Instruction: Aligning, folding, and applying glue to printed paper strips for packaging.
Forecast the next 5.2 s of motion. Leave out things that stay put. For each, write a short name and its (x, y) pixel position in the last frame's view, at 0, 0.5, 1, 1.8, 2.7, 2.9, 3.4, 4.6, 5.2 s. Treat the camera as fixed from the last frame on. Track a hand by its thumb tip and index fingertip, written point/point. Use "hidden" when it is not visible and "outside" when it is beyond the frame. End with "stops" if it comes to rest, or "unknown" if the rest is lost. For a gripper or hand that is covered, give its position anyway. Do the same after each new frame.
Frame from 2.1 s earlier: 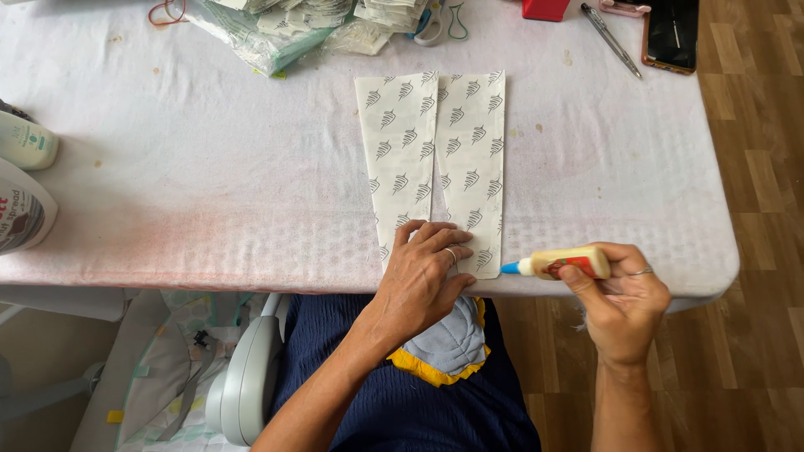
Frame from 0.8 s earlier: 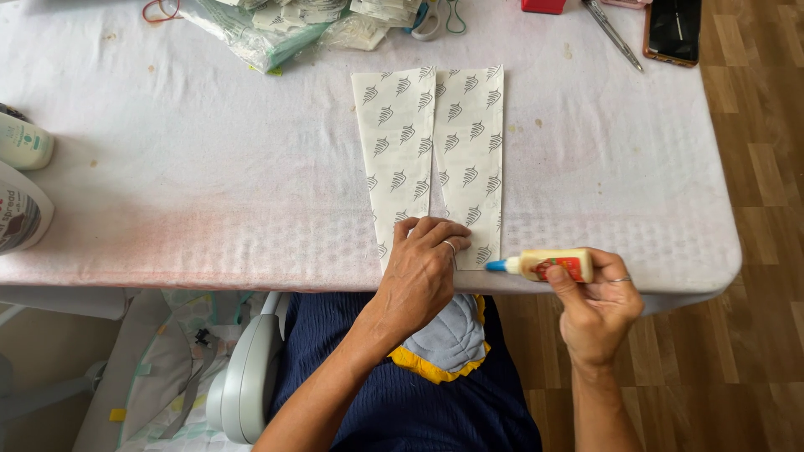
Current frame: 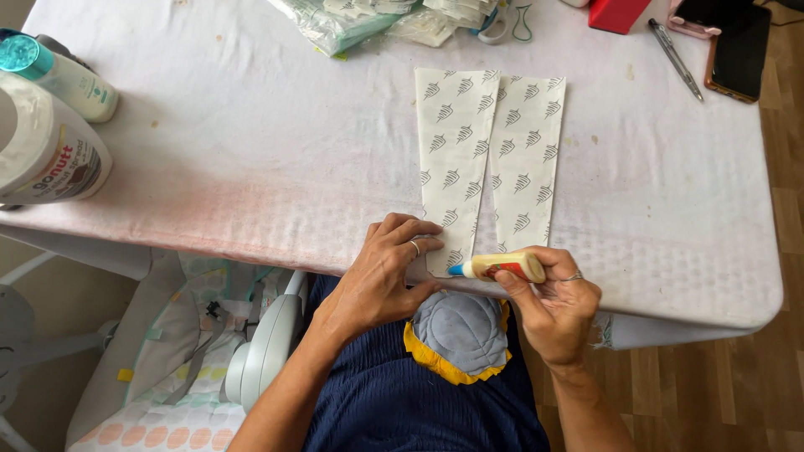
glue bottle with blue nozzle: (501, 266) (528, 267) (498, 265) (652, 237) stops
left hand: (438, 285)/(443, 251) (440, 268)/(442, 247) (420, 251)/(441, 249) (515, 287)/(530, 266) (515, 279)/(505, 285) (513, 277)/(505, 283) (507, 280)/(508, 272) (499, 282)/(519, 267) (439, 280)/(442, 258)
right hand: (501, 272)/(519, 257) (532, 272)/(552, 256) (500, 269)/(519, 254) (571, 270)/(575, 243) (544, 282)/(547, 287) (541, 278)/(552, 284) (540, 276)/(551, 267) (548, 276)/(550, 267) (465, 281)/(467, 262)

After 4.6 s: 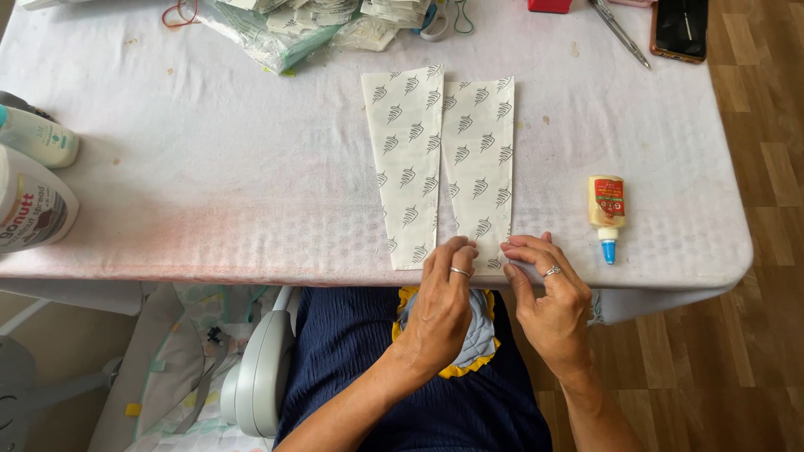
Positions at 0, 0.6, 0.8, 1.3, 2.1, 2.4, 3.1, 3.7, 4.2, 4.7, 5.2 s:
left hand: (461, 273)/(476, 257) (400, 279)/(398, 257) (397, 281)/(395, 273) (402, 267)/(392, 269) (399, 258)/(390, 248) (395, 259)/(391, 248) (387, 266)/(389, 252) (456, 352)/(456, 307) (422, 324)/(442, 318) (427, 324)/(435, 317) (417, 323)/(427, 319)
right hand: (506, 262)/(505, 253) (426, 277)/(423, 258) (428, 278)/(427, 268) (423, 261)/(435, 269) (428, 264)/(427, 255) (415, 259)/(428, 250) (436, 268)/(432, 260) (453, 337)/(458, 310) (467, 331)/(466, 325) (461, 333)/(466, 331) (476, 325)/(470, 324)

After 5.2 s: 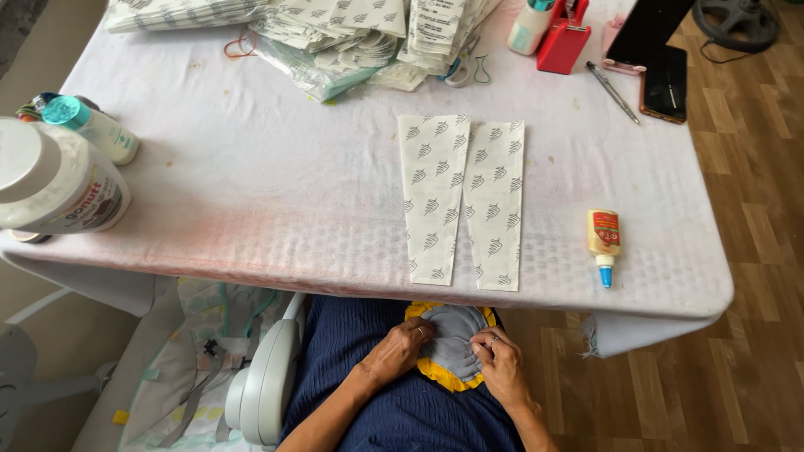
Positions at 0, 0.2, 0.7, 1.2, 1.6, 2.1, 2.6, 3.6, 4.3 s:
tapered printed paper strip: (433, 197) (433, 197) (436, 193) (426, 196) (425, 198) (440, 185) (553, 143) hidden hidden
tapered printed paper strip: (495, 202) (495, 202) (495, 202) (495, 202) (492, 203) (483, 174) (568, 133) hidden hidden
thick stack of printed paper sleeves: (440, 28) (440, 28) (440, 28) (440, 28) (440, 28) (440, 28) (440, 28) outside outside
left hand: (421, 340)/(432, 336) (418, 336)/(429, 331) (426, 273)/(404, 252) (418, 273)/(399, 247) (399, 260)/(395, 231) (443, 254)/(439, 223) (374, 221)/(370, 199) (430, 15)/(425, 4) (453, 15)/(427, 17)
right hand: (477, 346)/(472, 345) (482, 357)/(471, 337) (440, 270)/(439, 258) (441, 271)/(438, 260) (496, 252)/(516, 229) (489, 231)/(501, 210) (571, 138)/(587, 105) (461, 2)/(479, 37) (432, 4)/(458, 23)

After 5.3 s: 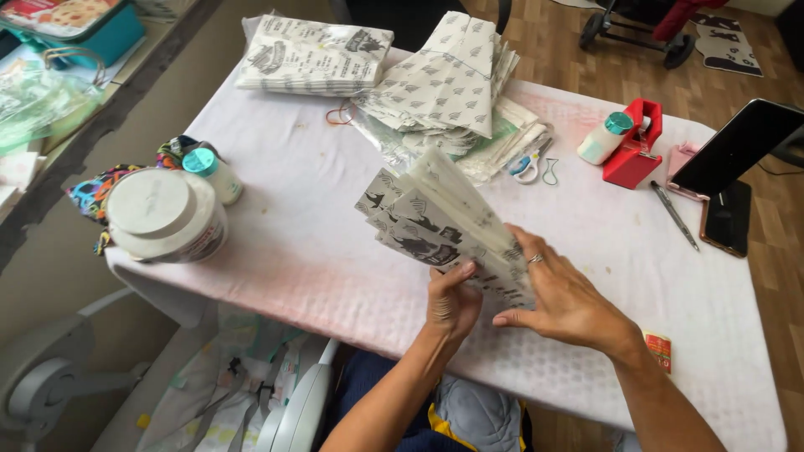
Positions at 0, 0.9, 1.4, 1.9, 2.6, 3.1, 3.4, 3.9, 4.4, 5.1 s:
thick stack of printed paper sleeves: (452, 229) (478, 294) (480, 291) (481, 288) (481, 291) (490, 297) (505, 299) (526, 271) (569, 258) (579, 276)
left hand: (476, 262)/(460, 228) (432, 329)/(386, 198) unknown
right hand: (498, 317)/(510, 227) (516, 326)/(515, 282) (543, 321)/(510, 277) (548, 317)/(509, 274) (546, 321)/(511, 274) (553, 329)/(514, 275) (527, 339)/(523, 259) (561, 317)/(670, 263) (531, 332)/(564, 264) (534, 377)/(529, 297)

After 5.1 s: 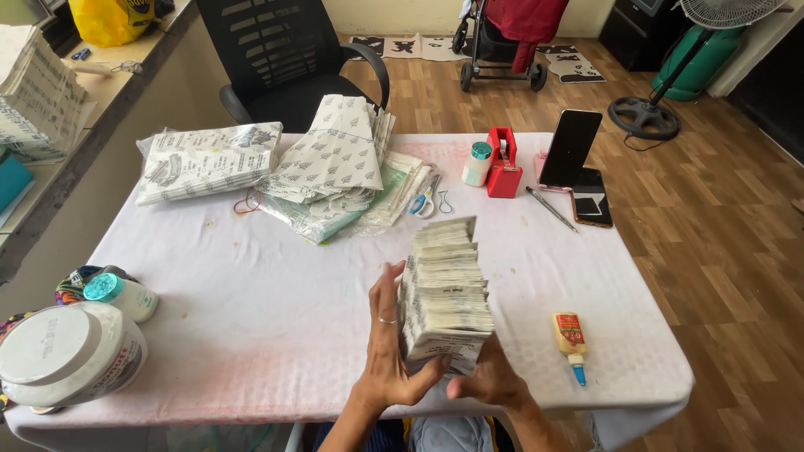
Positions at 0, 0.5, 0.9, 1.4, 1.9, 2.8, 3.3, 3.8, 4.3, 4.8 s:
thick stack of printed paper sleeves: (446, 291) (446, 285) (444, 278) (444, 275) (450, 273) (448, 269) (445, 262) (443, 263) (445, 263) (448, 272)
left hand: (447, 355)/(383, 265) (437, 346)/(396, 259) (438, 339)/(402, 256) (437, 338)/(400, 250) (438, 337)/(402, 246) (441, 337)/(399, 249) (441, 333)/(401, 244) (439, 333)/(407, 249) (440, 336)/(405, 249) (441, 341)/(396, 253)
right hand: (450, 392)/(437, 321) (438, 351)/(429, 318) (440, 372)/(445, 258) (465, 292)/(460, 270) (473, 274)/(498, 266) (488, 286)/(487, 276) (479, 271)/(475, 258) (499, 246)/(481, 224) (489, 255)/(491, 261) (437, 376)/(438, 306)

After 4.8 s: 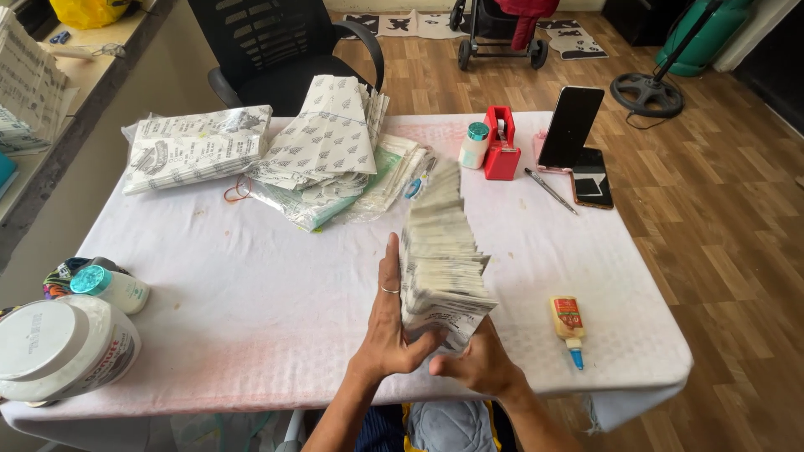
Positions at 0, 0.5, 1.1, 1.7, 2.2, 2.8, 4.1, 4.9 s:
left hand: (437, 330)/(389, 241) (443, 330)/(400, 250) (451, 334)/(407, 276) (446, 321)/(410, 242) (441, 322)/(405, 242) (441, 323)/(403, 241) (430, 319)/(396, 250) (434, 327)/(386, 247)
right hand: (432, 366)/(433, 295) (437, 358)/(432, 300) (446, 337)/(441, 278) (538, 274)/(527, 188) (490, 204)/(495, 212) (488, 217)/(491, 218) (442, 340)/(433, 302) (444, 357)/(436, 300)

